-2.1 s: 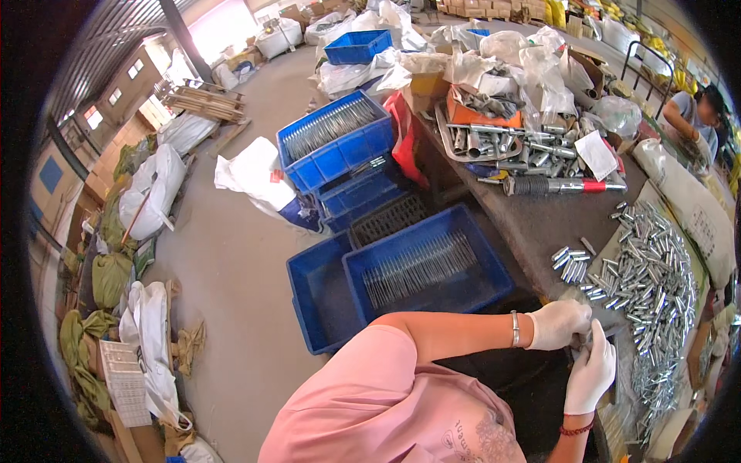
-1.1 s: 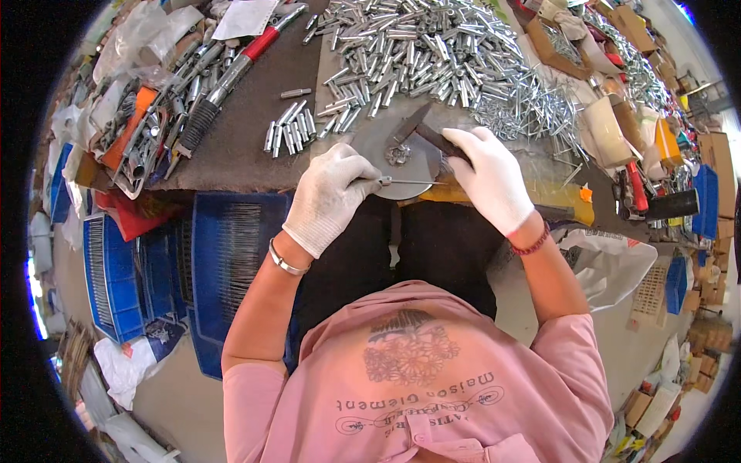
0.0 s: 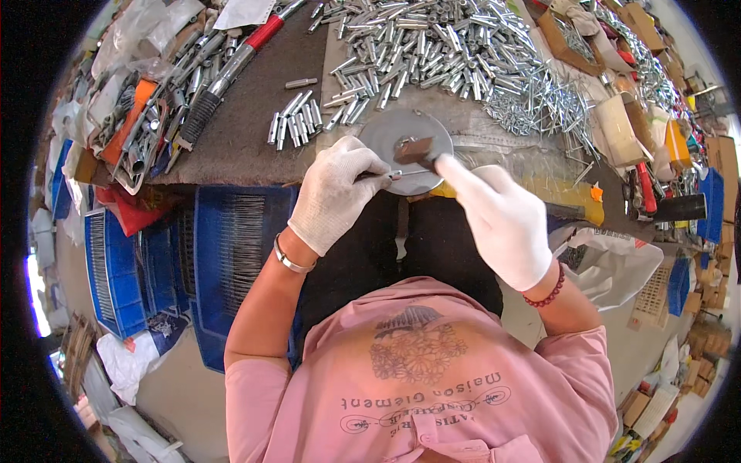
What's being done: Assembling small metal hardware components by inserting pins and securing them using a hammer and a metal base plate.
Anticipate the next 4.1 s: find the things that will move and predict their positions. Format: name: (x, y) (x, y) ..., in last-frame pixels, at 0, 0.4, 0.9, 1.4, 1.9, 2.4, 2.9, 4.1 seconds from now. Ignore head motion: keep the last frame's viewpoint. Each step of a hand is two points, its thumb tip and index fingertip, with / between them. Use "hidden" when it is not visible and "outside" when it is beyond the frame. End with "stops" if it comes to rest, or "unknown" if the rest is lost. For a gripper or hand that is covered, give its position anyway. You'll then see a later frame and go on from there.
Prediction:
small hammer with dark handle: (432, 161) (425, 176) (456, 134) (440, 145) (440, 145) (440, 145) (446, 152) (449, 138)
silver metal sleeve with long pin attached: (396, 174) (393, 178) (404, 163) (416, 173) (412, 174) (409, 175) (404, 185) (396, 181)
left hand: (381, 183)/(379, 175) (382, 185)/(380, 176) (381, 173)/(388, 157) (396, 178)/(408, 171) (369, 186)/(391, 171) (376, 183)/(395, 170) (379, 189)/(392, 179) (380, 184)/(378, 174)
right hand: (465, 199)/(440, 167) (467, 207)/(440, 175) (472, 162)/(457, 122) (456, 180)/(460, 167) (432, 182)/(436, 178) (436, 183)/(442, 177) (458, 168)/(454, 145) (431, 197)/(444, 191)

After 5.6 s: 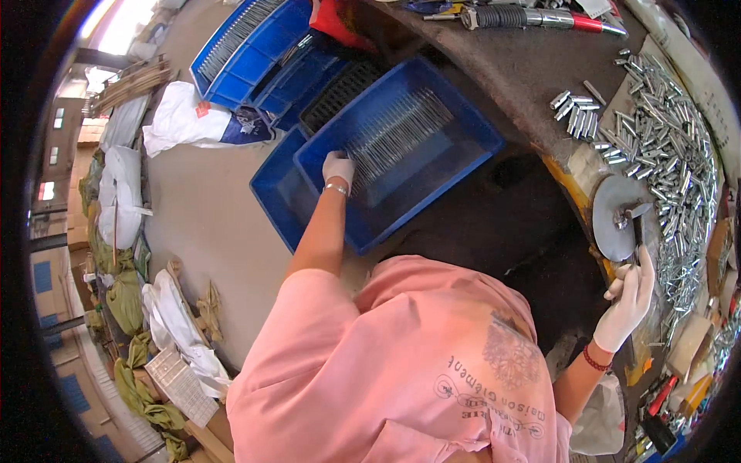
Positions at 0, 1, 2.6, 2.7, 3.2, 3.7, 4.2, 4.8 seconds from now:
silver cylindrical metal sleeve: hidden hidden (601, 209) (604, 207) (600, 218) (595, 227) stops
long thin metal pin: hidden hidden hidden hidden (604, 232) (599, 235) (611, 247) (606, 246)
left hand: (367, 162)/(362, 155) (499, 84)/(503, 70) (597, 215)/(603, 208) (596, 216)/(602, 208) (595, 220)/(600, 213) (590, 223)/(597, 222) stops
right hand: (639, 278)/(645, 256) (624, 279)/(625, 261) (620, 260)/(618, 255) (619, 258)/(617, 254) (610, 251)/(610, 247) (602, 253)/(602, 249) (657, 268)/(656, 268) (653, 262)/(653, 261)

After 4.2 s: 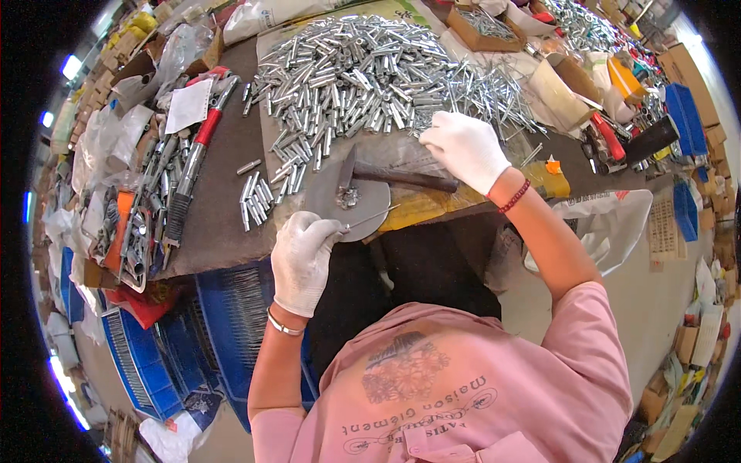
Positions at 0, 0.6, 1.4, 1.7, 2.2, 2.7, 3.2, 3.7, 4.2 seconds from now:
tiny metal retaining piece: hidden hidden hidden hidden (413, 130) (404, 147) (354, 212) (346, 223) hidden
right hand: (434, 142)/(433, 144) (428, 145)/(427, 144) (445, 124)/(446, 123) (448, 121)/(437, 112) (419, 130)/(403, 113) (410, 143)/(392, 124) (365, 211)/(349, 182) (355, 219)/(336, 196) (396, 185)/(382, 162)

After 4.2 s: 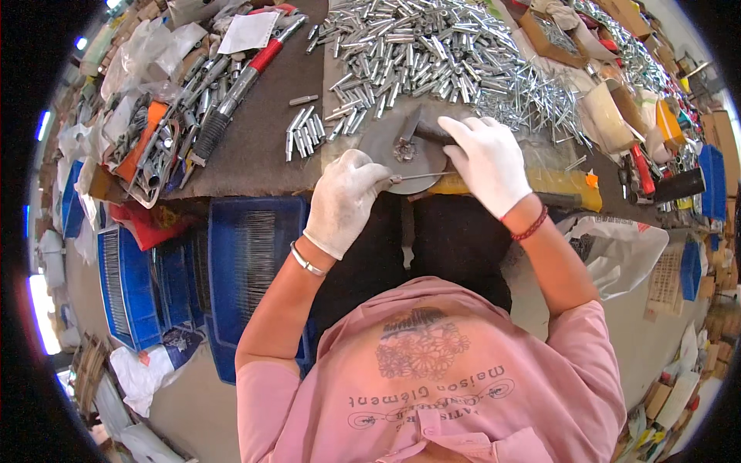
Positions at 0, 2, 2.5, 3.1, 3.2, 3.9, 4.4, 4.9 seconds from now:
silver cylindrical metal sleeve: (393, 179) (314, 201) hidden hidden hidden hidden hidden hidden
long thin metal pin: (426, 175) (339, 240) hidden hidden hidden hidden hidden hidden
left hand: (381, 187)/(382, 178) (326, 224)/(306, 200) (241, 322)/(237, 323) (243, 324)/(246, 326) (234, 308)/(235, 310) (267, 146)/(259, 127) (362, 180)/(370, 165) (377, 176)/(375, 169)
right hand: (450, 151)/(442, 126) (428, 212)/(417, 178) (466, 158)/(453, 133) (456, 172)/(441, 145) (457, 175)/(442, 149) (569, 175)/(567, 171) (559, 158)/(559, 156) (539, 148)/(538, 143)

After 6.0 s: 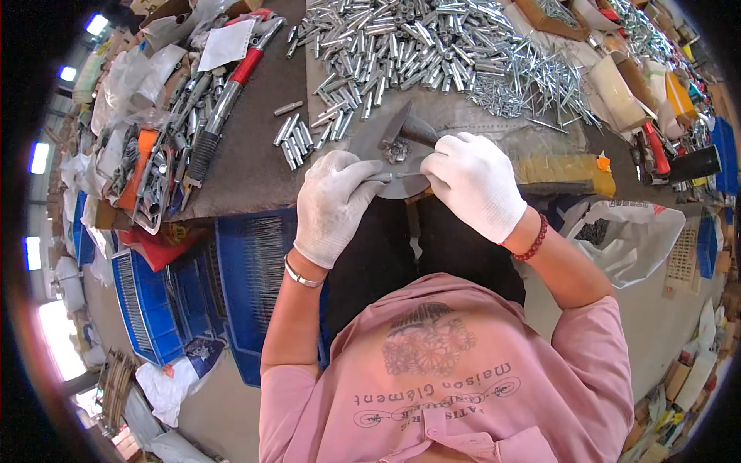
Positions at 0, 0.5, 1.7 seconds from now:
right hand: (435, 174)/(436, 175) (430, 173)/(429, 173) (518, 122)/(520, 120)

